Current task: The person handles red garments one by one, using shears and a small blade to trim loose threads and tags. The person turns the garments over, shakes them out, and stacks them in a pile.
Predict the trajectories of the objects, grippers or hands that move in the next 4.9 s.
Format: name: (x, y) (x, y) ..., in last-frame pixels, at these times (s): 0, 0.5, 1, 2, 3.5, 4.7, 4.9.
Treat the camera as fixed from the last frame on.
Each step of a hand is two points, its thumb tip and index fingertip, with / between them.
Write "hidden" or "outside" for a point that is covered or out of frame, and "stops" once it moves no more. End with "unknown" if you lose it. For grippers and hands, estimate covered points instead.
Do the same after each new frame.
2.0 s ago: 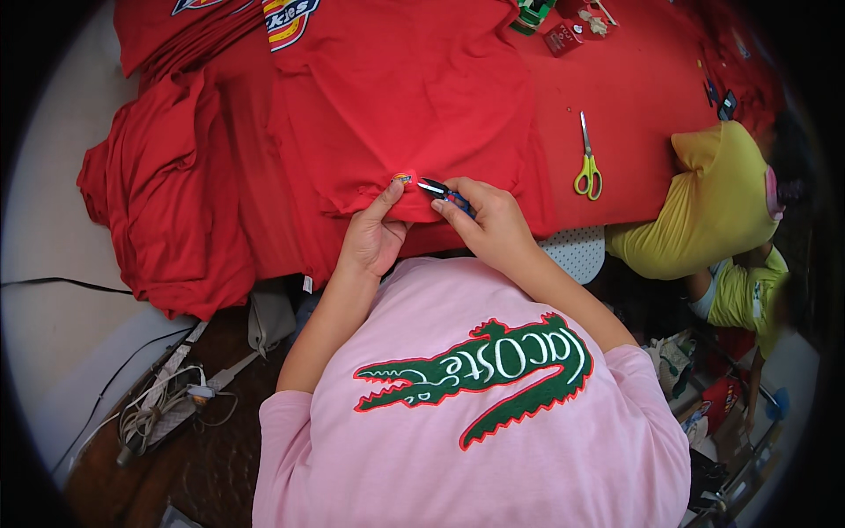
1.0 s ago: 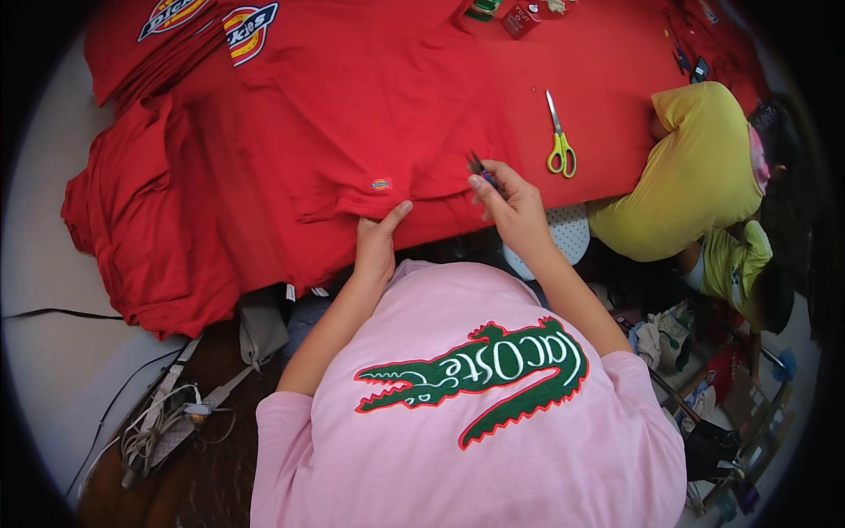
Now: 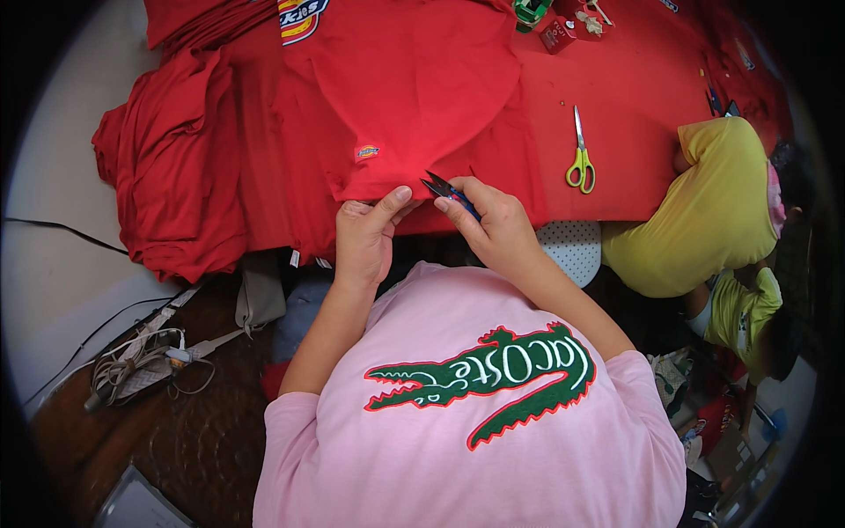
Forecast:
red Dickies shirt: (403, 86) (407, 69) (405, 82) (403, 54) (385, 52) (384, 88) (376, 67)
blue thread snips: (452, 194) (530, 130) (558, 118) stops
small piece of masking tape: hidden hidden hidden (606, 27) (403, 129) (383, 176) (384, 162)
left hand: (401, 190)/(404, 175) (397, 182)/(400, 167) (352, 220)/(349, 225) (325, 161)/(329, 161) (345, 145)/(365, 134) (335, 203)/(350, 177) (348, 193)/(350, 156)
right hand: (441, 204)/(452, 192) (522, 131)/(531, 134) (574, 15)/(576, 22) (609, 30)/(610, 31) (417, 120)/(433, 99) (423, 195)/(429, 152) (404, 177)/(382, 139)

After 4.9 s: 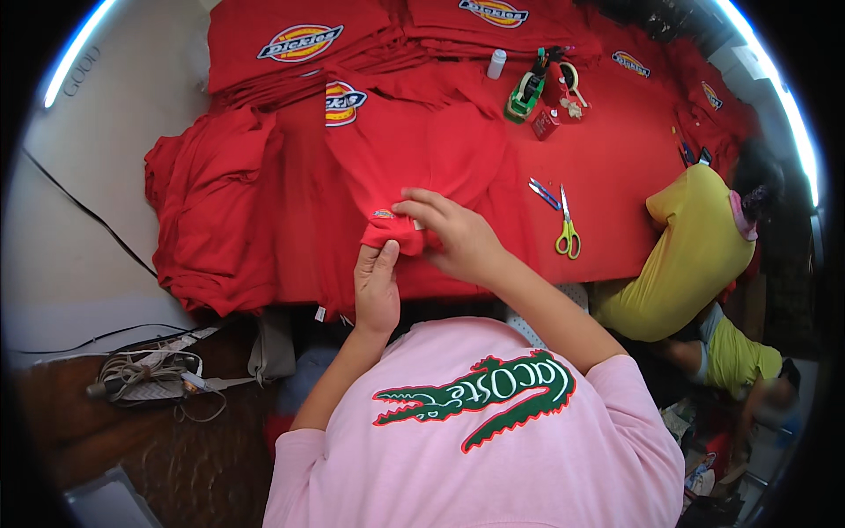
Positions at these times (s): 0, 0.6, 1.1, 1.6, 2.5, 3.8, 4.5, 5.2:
red Dickies shirt: (416, 152) (473, 98) (442, 138) (399, 204) (399, 198) (408, 189) (432, 230) (596, 410)
small piece of masking tape: (417, 224) hidden hidden (585, 242) hidden hidden hidden hidden
left hand: (389, 245)/(392, 218) (243, 207)/(207, 180) (113, 128)/(129, 112) (235, 343)/(218, 315) (300, 218)/(305, 222) (299, 196)/(308, 197) (245, 194)/(258, 187) (440, 402)/(449, 388)

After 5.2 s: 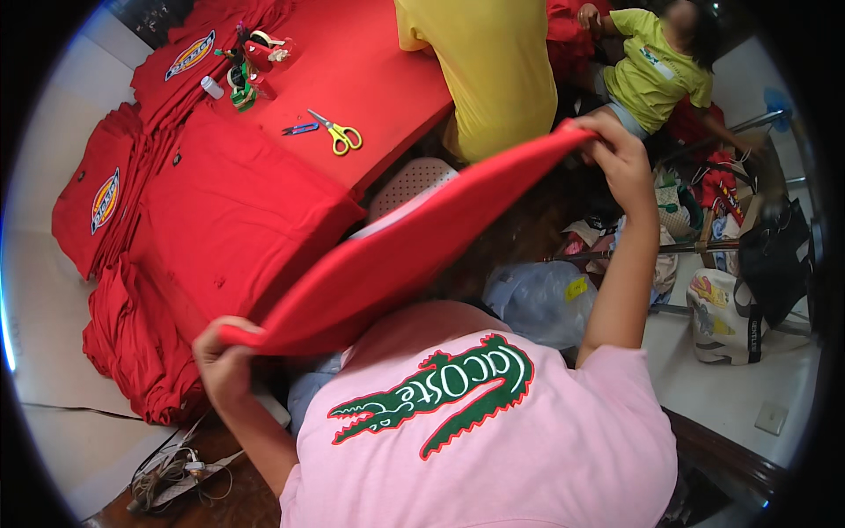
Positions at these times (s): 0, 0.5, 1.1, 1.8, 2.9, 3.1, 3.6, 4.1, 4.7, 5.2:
red Dickies shirt: (409, 251) (506, 240) (399, 220) stops
red Dickies shirt: (238, 218) (238, 218) (238, 218) (220, 227) (249, 253) (249, 253) (243, 249) (212, 250) (257, 271) (256, 278)
left hand: (243, 356)/(240, 340) (372, 306)/(380, 295) (293, 335)/(297, 329) (195, 295)/(195, 294) (231, 367)/(236, 373) (205, 317)/(205, 316) (163, 236)/(176, 236) (162, 297)/(165, 287) (241, 348)/(239, 345) (242, 349)/(239, 345)
right hand: (581, 138)/(568, 128) (612, 154)/(602, 147) (416, 188)/(413, 172) (277, 158)/(280, 140) (330, 172)/(335, 166) (287, 143)/(291, 138) (239, 167)/(248, 164) (252, 145)/(252, 142) (322, 210)/(328, 211) (325, 222)/(324, 214)

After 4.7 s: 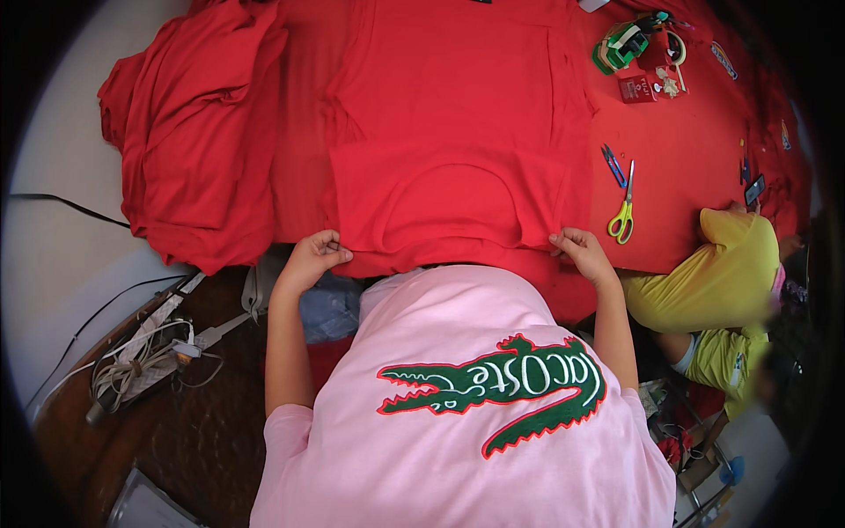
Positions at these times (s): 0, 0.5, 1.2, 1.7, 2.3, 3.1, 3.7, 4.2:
red Dickies shirt: (449, 211) (444, 221) (464, 201) (483, 218) (477, 235) (479, 232) (477, 246) (465, 236)
blue thread snips: (614, 166) (614, 166) (614, 166) (584, 196) (515, 218) (552, 193) (516, 214) (527, 210)
left hand: (349, 254)/(348, 247) (345, 251)/(344, 242) (467, 237)/(467, 222) (477, 211)/(481, 191) (455, 194)/(478, 185) (473, 197)/(466, 165) (466, 206)/(462, 171) (523, 233)/(523, 173)
right hand: (553, 241)/(553, 245) (546, 255)/(550, 245) (605, 172)/(618, 166) (582, 190)/(575, 190) (498, 224)/(495, 221) (528, 197)/(524, 197) (501, 216)/(498, 216) (513, 209)/(519, 184)

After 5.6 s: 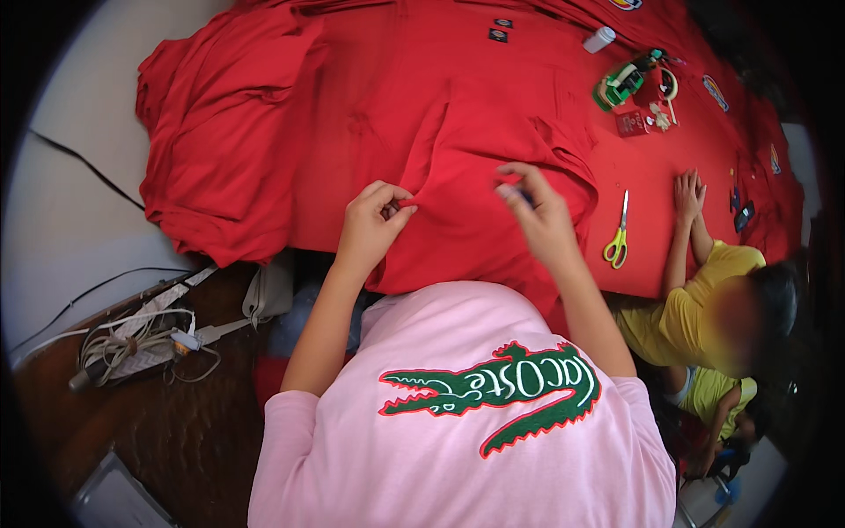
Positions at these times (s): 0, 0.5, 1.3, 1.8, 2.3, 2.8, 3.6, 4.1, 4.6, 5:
red Dickies shirt: (475, 205) (501, 185) (497, 182) (499, 186) (501, 184) (499, 182) (478, 201) (473, 201) (485, 213) (475, 217)
blue thread snips: (520, 194) (521, 210) (535, 222) (537, 226) (525, 224) (521, 229) (620, 216) (620, 227) stops
left hand: (409, 210)/(404, 199) (461, 221)/(457, 208) (453, 215)/(462, 204) (458, 216)/(465, 204) (468, 222)/(463, 205) (465, 220)/(461, 205) (307, 188)/(300, 185) (342, 198)/(324, 180) (496, 219)/(492, 206) (493, 228)/(494, 221)
right hand: (504, 188)/(508, 175) (492, 217)/(494, 201) (491, 227)/(502, 207) (496, 219)/(502, 207) (487, 226)/(499, 205) (482, 230)/(499, 210) (606, 213)/(615, 207) (555, 216)/(558, 204) (539, 224)/(537, 231) (547, 223)/(538, 231)

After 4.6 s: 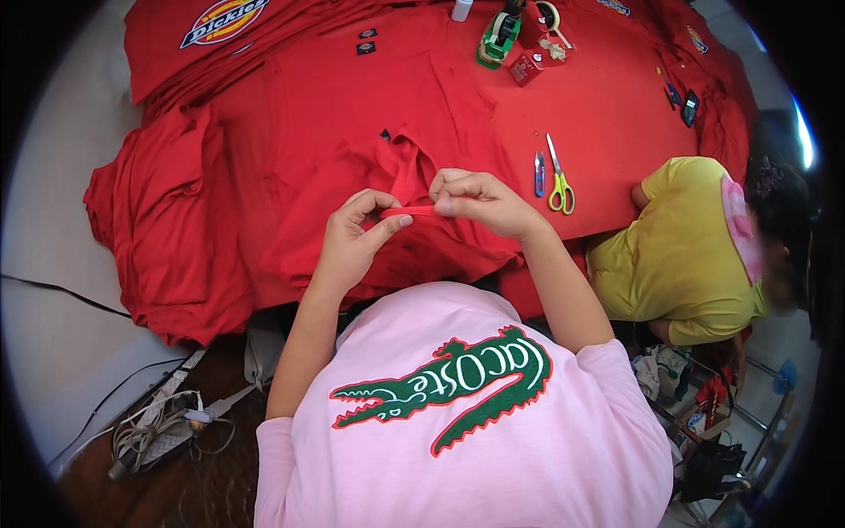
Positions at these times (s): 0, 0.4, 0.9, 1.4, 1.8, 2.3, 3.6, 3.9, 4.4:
blue thread snips: (539, 174) (539, 174) (538, 165) (514, 179) (458, 231) (451, 225) (452, 218) (526, 154) (585, 169)
left hand: (404, 219)/(396, 209) (404, 229)/(405, 222) (405, 221)/(396, 222) (409, 217)/(398, 196) (409, 218)/(399, 202) (409, 220)/(399, 204) (403, 222)/(396, 207) (405, 226)/(395, 210) (292, 280)/(281, 260)
right hand: (441, 208)/(447, 215) (448, 204)/(446, 214) (529, 179)/(538, 166) (520, 185)/(515, 179) (446, 238)/(446, 237) (438, 231)/(437, 232) (433, 218)/(439, 207) (505, 157)/(494, 174) (573, 169)/(573, 175)

